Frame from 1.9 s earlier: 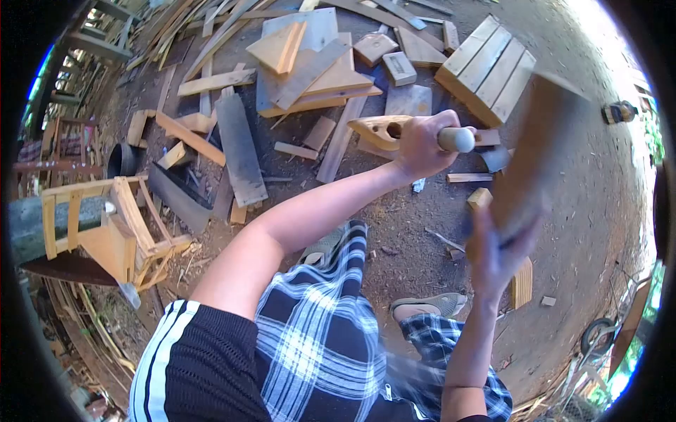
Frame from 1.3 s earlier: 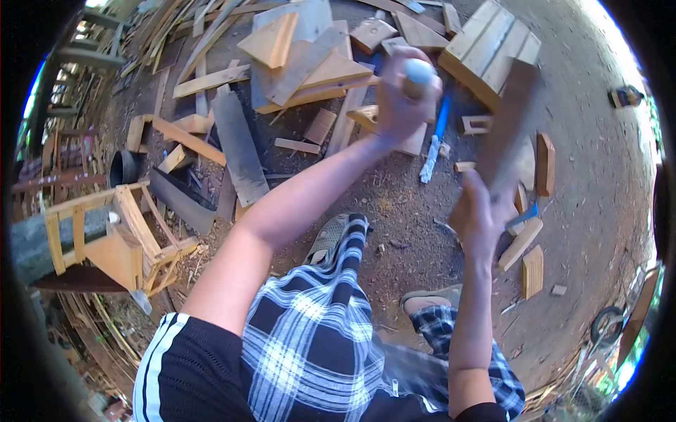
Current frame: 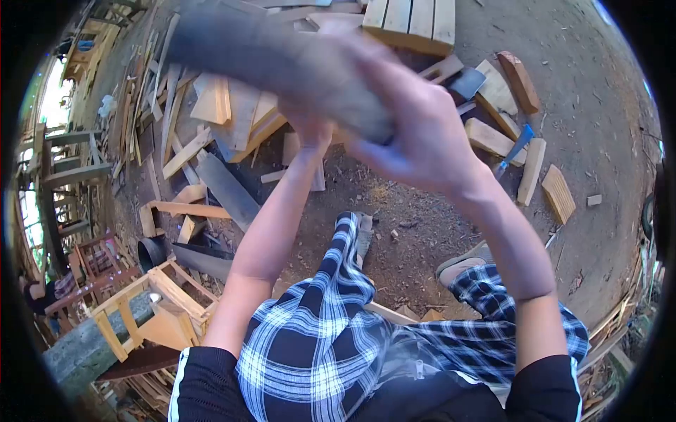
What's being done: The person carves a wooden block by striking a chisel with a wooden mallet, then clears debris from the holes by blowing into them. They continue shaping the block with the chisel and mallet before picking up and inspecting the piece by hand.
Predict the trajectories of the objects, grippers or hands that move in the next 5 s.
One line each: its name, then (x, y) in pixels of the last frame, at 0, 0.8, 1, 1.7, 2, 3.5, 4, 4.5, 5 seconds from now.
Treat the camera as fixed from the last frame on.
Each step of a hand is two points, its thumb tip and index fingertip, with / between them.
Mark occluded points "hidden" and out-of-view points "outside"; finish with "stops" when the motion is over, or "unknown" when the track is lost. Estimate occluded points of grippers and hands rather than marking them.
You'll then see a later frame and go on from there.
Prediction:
wooden-handled chisel: hidden (260, 92) (261, 92) (305, 73) (372, 83) (291, 78) (365, 75) (315, 64) (281, 82)
dark wooden mallet block: (296, 72) (366, 108) (365, 109) (373, 100) (442, 38) (372, 112) (397, 61) (382, 86) (367, 117)
left hand: (327, 79)/(318, 75) (271, 64)/(276, 83) (268, 61)/(273, 80) (316, 53)/(325, 59) (377, 71)/(372, 61) (307, 51)/(307, 65) (381, 63)/(367, 64) (348, 51)/(345, 56) (298, 54)/(299, 72)
right hand: (366, 130)/(349, 51) (386, 145)/(388, 104) (387, 147)/(387, 103) (382, 145)/(388, 103) (406, 119)/(434, 50) (381, 147)/(393, 108) (403, 138)/(420, 66) (386, 128)/(401, 83) (386, 154)/(393, 109)

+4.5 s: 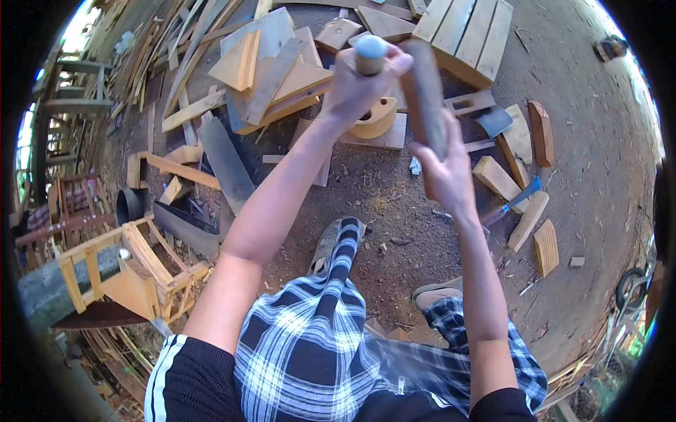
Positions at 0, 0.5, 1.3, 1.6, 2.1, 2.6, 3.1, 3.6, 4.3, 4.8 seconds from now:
wooden-handled chisel: (369, 59) (326, 66) (346, 72) (365, 86) (354, 92) (335, 76) (321, 88) (330, 75) (338, 65) (339, 57)
dark wooden mallet block: (425, 103) (395, 128) (397, 128) (401, 129) (389, 71) (398, 102) (393, 116) stops
left hand: (408, 58)/(401, 62) (353, 43)/(347, 62) (376, 74)/(360, 68) (388, 88)/(373, 82) (386, 86)/(374, 68) (371, 75)/(359, 76) (350, 68)/(344, 91) (358, 60)/(354, 81) (363, 54)/(364, 75) (369, 41)/(362, 60)
right hand: (418, 147)/(443, 106) (404, 170)/(423, 128) (401, 172)/(420, 131) (402, 170)/(420, 130) (429, 131)/(442, 49) (402, 144)/(421, 106) (399, 160)/(417, 119) stops

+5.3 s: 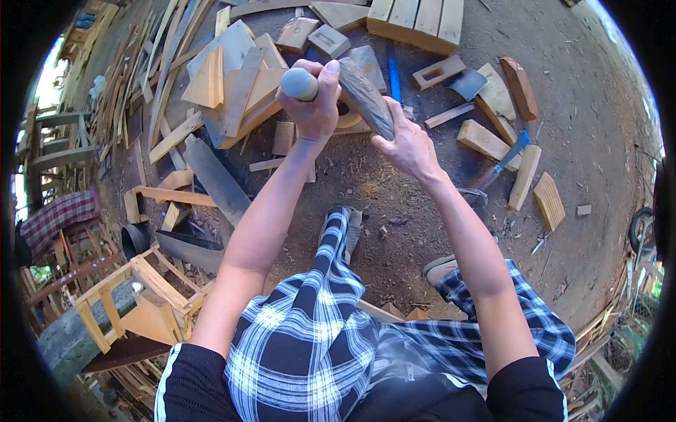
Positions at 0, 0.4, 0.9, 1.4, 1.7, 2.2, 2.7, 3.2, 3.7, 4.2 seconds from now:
wooden-handled chisel: (302, 88) (307, 85) (301, 70) (295, 54) (286, 64) (281, 71) (281, 71) (280, 50) (306, 63) (303, 81)
dark wooden mallet block: (367, 100) (348, 40) (314, 52) (366, 110) (368, 108) (365, 105) (363, 105) (371, 105) (409, 130) (423, 139)
light wooden block with holes: (346, 114) (346, 114) (346, 114) (346, 114) (346, 114) (346, 114) (346, 114) (346, 114) (346, 114) (352, 91)
left hand: (332, 63)/(327, 79) (333, 64)/(329, 73) (323, 67)/(322, 62) (321, 35)/(315, 51) (318, 43)/(307, 65) (309, 43)/(303, 67) (297, 43)/(300, 62) (288, 27)/(289, 43) (338, 34)/(335, 37) (323, 82)/(322, 73)
right hand: (378, 139)/(389, 98) (363, 97)/(363, 16) (345, 101)/(333, 15) (378, 152)/(389, 109) (379, 151)/(390, 110) (367, 139)/(375, 105) (365, 140)/(376, 103) (373, 140)/(384, 104) (402, 157)/(415, 132) (347, 123)/(378, 77)

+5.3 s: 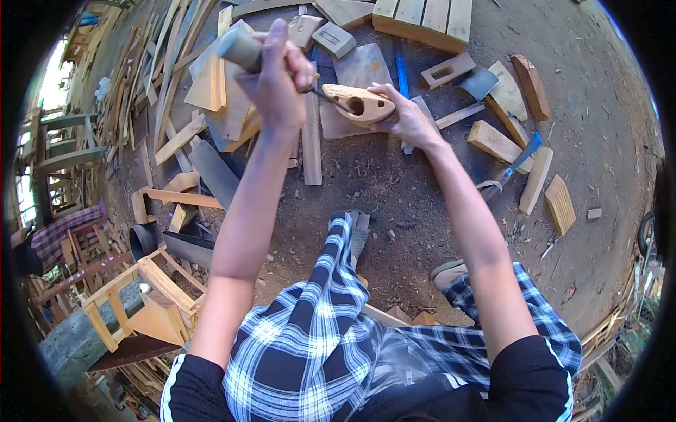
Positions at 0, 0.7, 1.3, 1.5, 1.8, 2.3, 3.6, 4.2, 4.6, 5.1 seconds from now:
wooden-handled chisel: (264, 61) (310, 64) (321, 79) (332, 80) (327, 83) hidden (309, 77) (305, 80) (287, 78) (313, 89)
dark wooden mallet block: (423, 114) (426, 132) (432, 131) (445, 81) (353, 62) (327, 72) (386, 114) (396, 61) (385, 62) (373, 65)
light wooden block with holes: (359, 105) (366, 119) stops
left hand: (280, 28)/(278, 47) (337, 43)/(331, 59) (343, 58)/(337, 70) (357, 60)/(348, 70) (356, 55)/(356, 59) (342, 57)/(344, 61) (333, 47)/(327, 69) (328, 55)/(322, 68) (312, 48)/(308, 64) (338, 62)/(331, 76)
right hand: (373, 127)/(371, 90) (428, 157)/(443, 134) (428, 158)/(449, 140) (434, 124)/(462, 93) (394, 112)/(408, 25) (375, 114)/(365, 25) (384, 139)/(401, 104) (390, 108)/(409, 6) (394, 85)/(401, 11) (376, 117)/(403, 22)

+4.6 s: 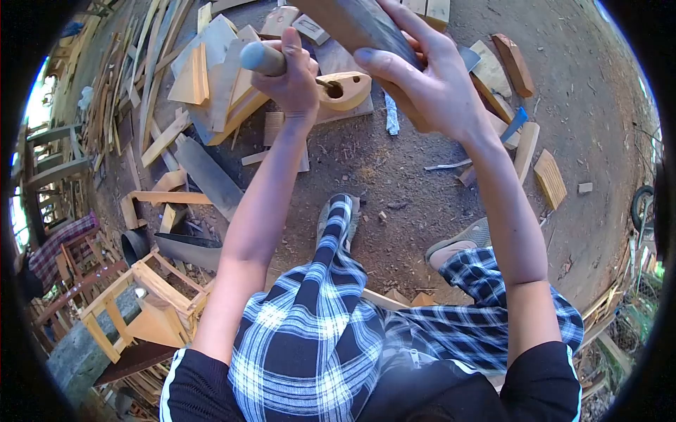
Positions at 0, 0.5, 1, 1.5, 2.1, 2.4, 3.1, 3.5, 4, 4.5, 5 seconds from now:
wooden-handled chisel: (269, 61) (295, 71) (285, 63) (276, 56) (267, 58) (279, 51) (253, 73) (244, 81) (298, 50) (312, 42) (249, 62)
dark wooden mallet block: (364, 34) (353, 35) (301, 62) (368, 67) (367, 96) (364, 86) (366, 95) (366, 96) (364, 34) (378, 37) (365, 94)
left hand: (292, 31)/(289, 47) (318, 43)/(312, 57) (286, 70)/(311, 34) (302, 29)/(299, 44) (294, 30)/(288, 59) (307, 26)/(300, 52) (263, 38)/(264, 64) (250, 48)/(260, 75) (313, 30)/(309, 42) (338, 31)/(332, 30) (270, 32)/(268, 59)
right hand: (374, 52)/outside (358, 83)/outside (344, 104)/(332, 3) (372, 106)/(390, 55) (371, 127)/(388, 84) (369, 123)/(386, 81) (371, 125)/(386, 81) (371, 125)/(385, 81) (354, 84)/(373, 6) (376, 78)/(398, 0) (371, 126)/(385, 81)

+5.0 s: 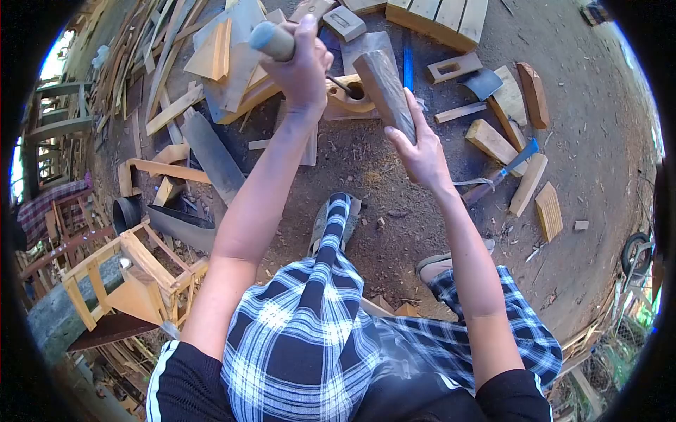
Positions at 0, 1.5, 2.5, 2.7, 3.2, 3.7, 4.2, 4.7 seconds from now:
wooden-handled chisel: (281, 45) (346, 38) (336, 24) (348, 25) (321, 42) (333, 47) (336, 48) (309, 34)
dark wooden mallet block: (388, 99) (409, 50) (385, 101) (385, 101) (384, 100) (400, 78) (440, 37) (418, 59)
left hand: (309, 19)/(302, 45) (370, 34)/(366, 31) (366, 12)/(358, 20) (388, 4)/(377, 15) (353, 25)/(341, 36) (362, 29)/(349, 40) (373, 44)/(355, 35) (343, 17)/(331, 28)
right hand: (389, 132)/(409, 89) (407, 86)/(427, 15) (381, 128)/(407, 91) unknown

